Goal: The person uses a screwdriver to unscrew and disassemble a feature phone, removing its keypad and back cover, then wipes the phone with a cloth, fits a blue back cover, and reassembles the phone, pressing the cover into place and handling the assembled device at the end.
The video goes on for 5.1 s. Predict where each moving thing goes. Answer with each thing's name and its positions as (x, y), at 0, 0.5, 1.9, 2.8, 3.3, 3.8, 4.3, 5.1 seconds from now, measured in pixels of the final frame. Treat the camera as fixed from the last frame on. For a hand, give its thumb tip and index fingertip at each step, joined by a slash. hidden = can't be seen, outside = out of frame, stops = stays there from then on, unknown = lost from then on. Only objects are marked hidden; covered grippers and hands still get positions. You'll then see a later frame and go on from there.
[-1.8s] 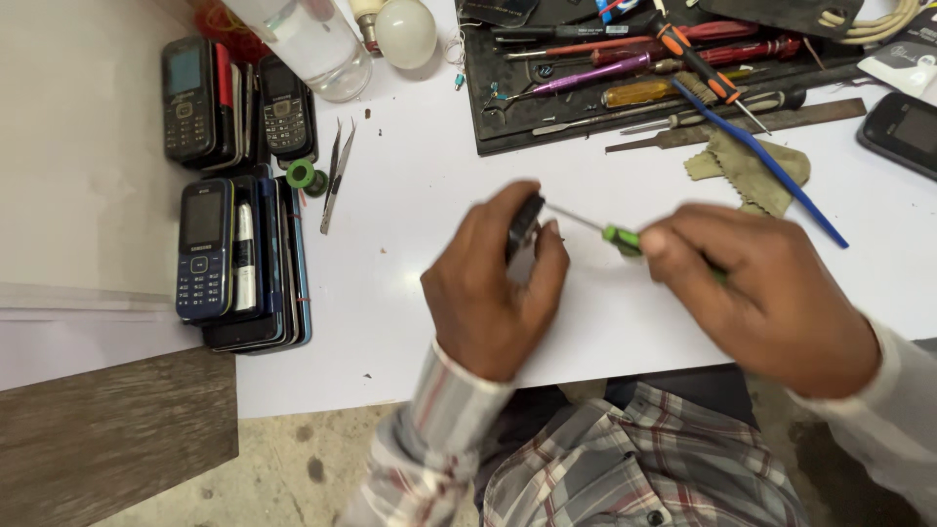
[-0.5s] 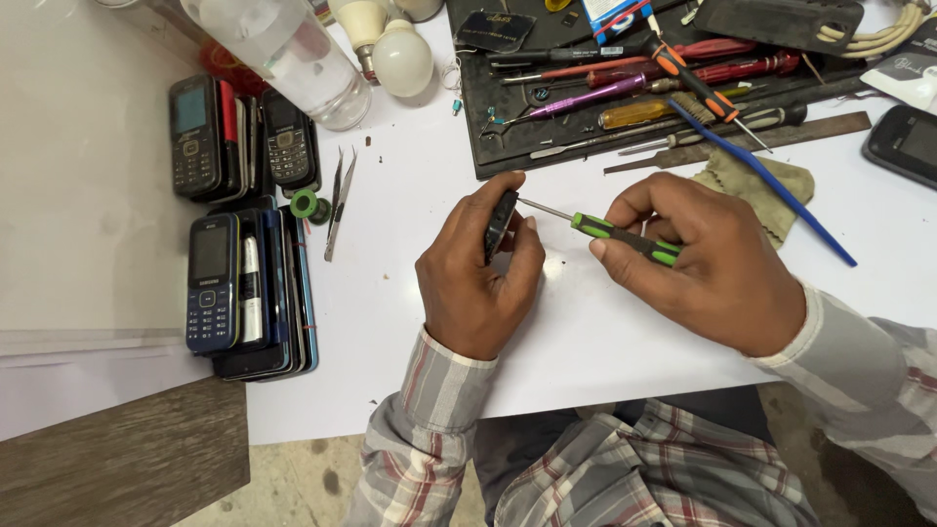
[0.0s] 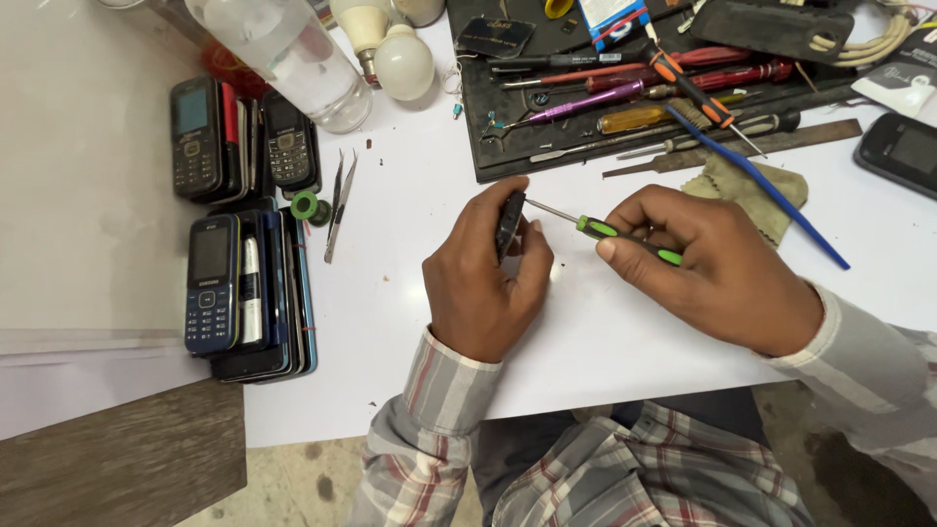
feature phone with exposed keypad board: (508, 225) (468, 247) (437, 250) (450, 241) (455, 242) (429, 246) (441, 249) (485, 197)
green and black screwdriver: (603, 230) (598, 72) (391, 136) (499, 157) (517, 127) (543, 98) (538, 116) (557, 94)
left hand: (531, 227)/(518, 182) (423, 205)/(462, 192) (376, 226)/(428, 206) (472, 201)/(444, 179) (477, 203)/(453, 181) (360, 206)/(403, 188) (358, 207)/(441, 179) (526, 209)/(461, 151)
right hand: (608, 256)/(614, 243) (602, 110)/(599, 92) (395, 152)/(398, 141) (488, 193)/(488, 188) (503, 164)/(499, 174) (526, 126)/(537, 151) (526, 144)/(549, 176) (547, 119)/(553, 136)

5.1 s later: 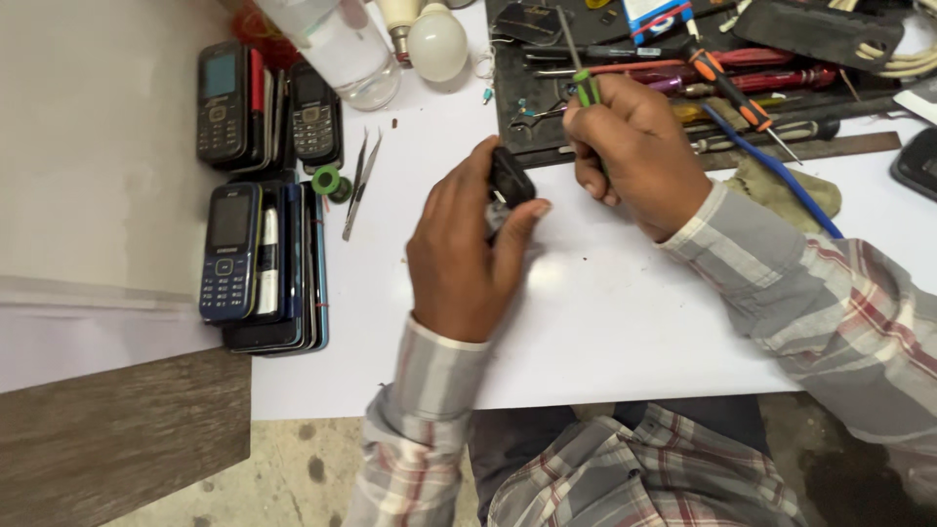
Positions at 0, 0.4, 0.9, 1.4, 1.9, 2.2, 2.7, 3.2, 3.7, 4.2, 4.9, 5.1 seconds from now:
feature phone with exposed keypad board: (507, 186) (426, 193) (489, 221) (478, 227) (379, 181) (492, 239) (533, 258) (530, 256) (529, 262) (530, 259) (491, 237) (490, 238)
green and black screwdriver: (586, 88) (568, 91) (561, 94) (560, 92) (565, 89) (588, 86) (571, 166) (589, 169) (587, 142) (573, 137) (566, 167) (563, 172)
left hand: (547, 202)/(486, 138) (447, 168)/(424, 139) (510, 249)/(488, 189) (465, 254)/(488, 200) (352, 168)/(360, 100) (432, 184)/(495, 158) (495, 201)/(534, 171) (508, 202)/(544, 174) (517, 211)/(546, 176) (498, 191)/(557, 215) (452, 176)/(507, 163) (453, 177)/(507, 162)
right hand: (574, 113)/(578, 130) (553, 117)/(560, 135) (544, 124)/(550, 135) (541, 121)/(549, 132) (542, 122)/(548, 133) (563, 116)/(576, 140) (535, 205)/(536, 188) (538, 201)/(544, 185) (545, 208)/(549, 185) (543, 194)/(537, 176) (580, 181)/(590, 148) (570, 183)/(577, 153)

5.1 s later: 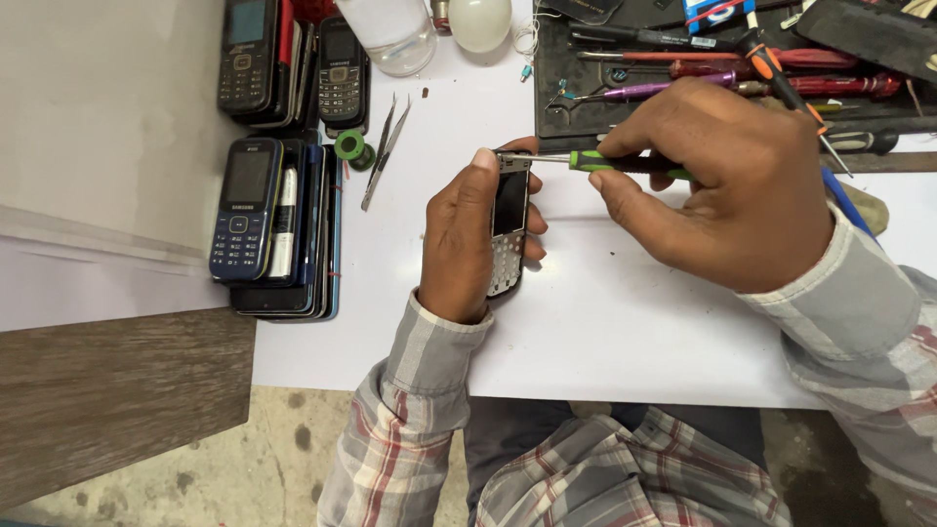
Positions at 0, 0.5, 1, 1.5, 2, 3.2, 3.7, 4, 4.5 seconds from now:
feature phone with exposed keypad board: (508, 224) (506, 225) (506, 225) (496, 189) (493, 188) (483, 188) stops
green and black screwdriver: (597, 161) (597, 162) (599, 163) (598, 169) (588, 174) (576, 185) stops
left hand: (478, 156)/(533, 147) (481, 159)/(531, 144) (482, 158)/(526, 143) (519, 180)/(515, 136) (514, 177)/(505, 128) (507, 176)/(489, 121) stops
right hand: (603, 174)/(615, 142) (607, 175)/(617, 146) (608, 174)/(619, 149) (610, 181)/(624, 155) (608, 183)/(614, 164) (589, 196)/(597, 182) (591, 188)/(593, 183) (588, 208)/(604, 185) (589, 211)/(603, 181)

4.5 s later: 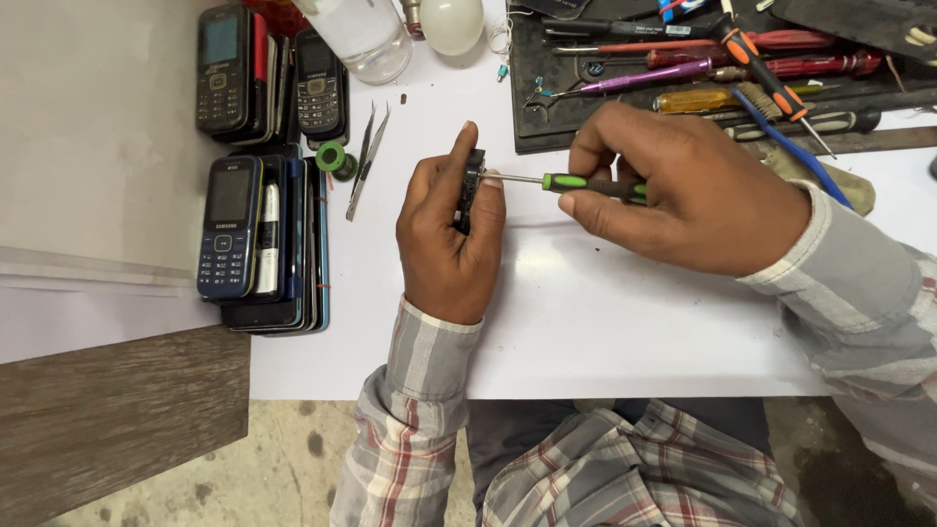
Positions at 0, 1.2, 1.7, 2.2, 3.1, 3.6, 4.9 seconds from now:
feature phone with exposed keypad board: (468, 190) (470, 191) (469, 191) (458, 181) (465, 224) (469, 215) (487, 255)
green and black screwdriver: (567, 183) (557, 185) (562, 185) (564, 170) (564, 166) (557, 167) (516, 169)
left hand: (491, 178)/(469, 123) (491, 179)/(470, 124) (488, 180)/(470, 126) (464, 183)/(466, 135) (434, 178)/(475, 139) (448, 176)/(482, 142) (423, 217)/(465, 164)
right hand: (577, 206)/(590, 175) (572, 193)/(571, 185) (570, 208)/(583, 186) (572, 193)/(579, 164) (565, 183)/(578, 157) (566, 180)/(577, 166) (565, 247)/(568, 219)

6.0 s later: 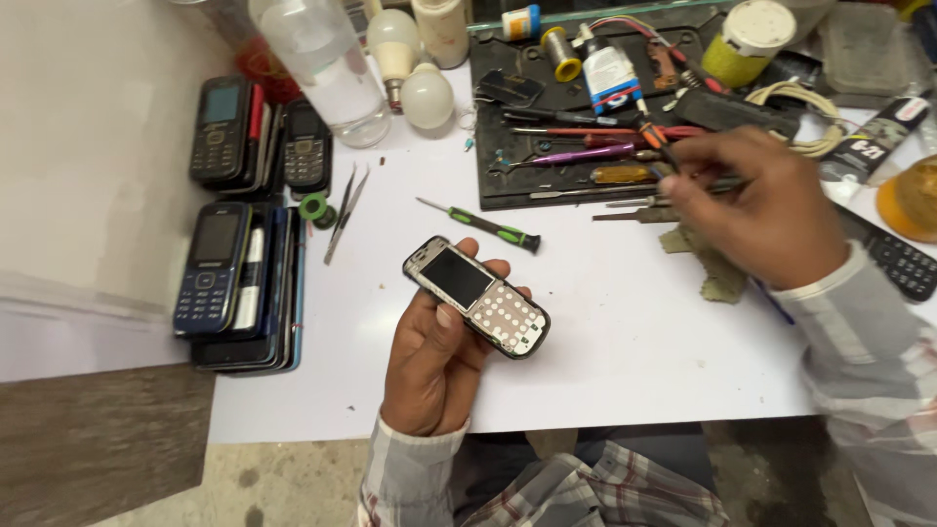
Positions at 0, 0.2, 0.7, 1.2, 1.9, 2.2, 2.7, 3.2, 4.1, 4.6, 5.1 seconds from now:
feature phone with exposed keypad board: (477, 297) (481, 295) (477, 297) (472, 300) (482, 305) (520, 300) (534, 297) (515, 330) (474, 323) (439, 298) (444, 301)
blue phone back cover with black inside: (736, 116) (736, 116) (738, 118) (735, 101) (603, 277) (607, 276) (651, 260) (630, 256) (535, 283) (533, 277) (536, 289)
left hand: (446, 307)/(467, 253) (446, 300)/(477, 246) (437, 300)/(471, 242) (432, 308)/(466, 246) (460, 321)/(468, 259) (546, 328)/(506, 272) (561, 331)/(523, 267) (494, 350)/(517, 275) (451, 341)/(472, 272) (422, 314)/(433, 257) (417, 313)/(436, 261)
right hand: (668, 191)/(676, 156) (694, 170)/(710, 137) (754, 151)/(784, 122) (750, 144)/(802, 115) (636, 309)/(651, 243) (644, 307)/(656, 243) (663, 287)/(689, 197) (629, 281)/(634, 178) (519, 320)/(522, 255) (513, 317)/(514, 250) (521, 333)/(518, 267)

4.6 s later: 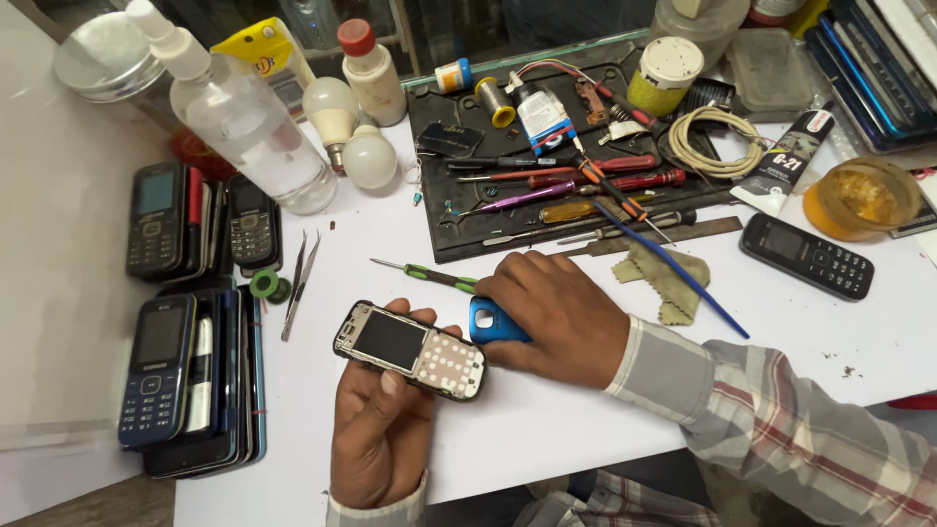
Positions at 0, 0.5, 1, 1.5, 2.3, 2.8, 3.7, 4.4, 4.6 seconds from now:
feature phone with exposed keypad board: (410, 351) (416, 353) (438, 339) (438, 336) (390, 354) (408, 353) (413, 361) (406, 372) (407, 373)
blue phone back cover with black inside: (499, 321) (508, 332) (519, 319) (517, 318) (520, 320) (517, 321) (507, 321) hidden hidden
left hand: (394, 372)/(400, 309) (389, 372)/(404, 312) (413, 351)/(427, 296) (410, 344)/(430, 296) (368, 342)/(399, 311) (365, 342)/(389, 291) (380, 361)/(401, 307) (359, 378)/(388, 323) (360, 378)/(388, 322)
right hand: (488, 358)/(479, 291) (498, 373)/(485, 307) (517, 358)/(501, 293) (516, 356)/(500, 290) (507, 360)/(501, 295) (505, 361)/(499, 296) (481, 317)/(471, 272) (279, 234)/(296, 247) (272, 236)/(287, 242)

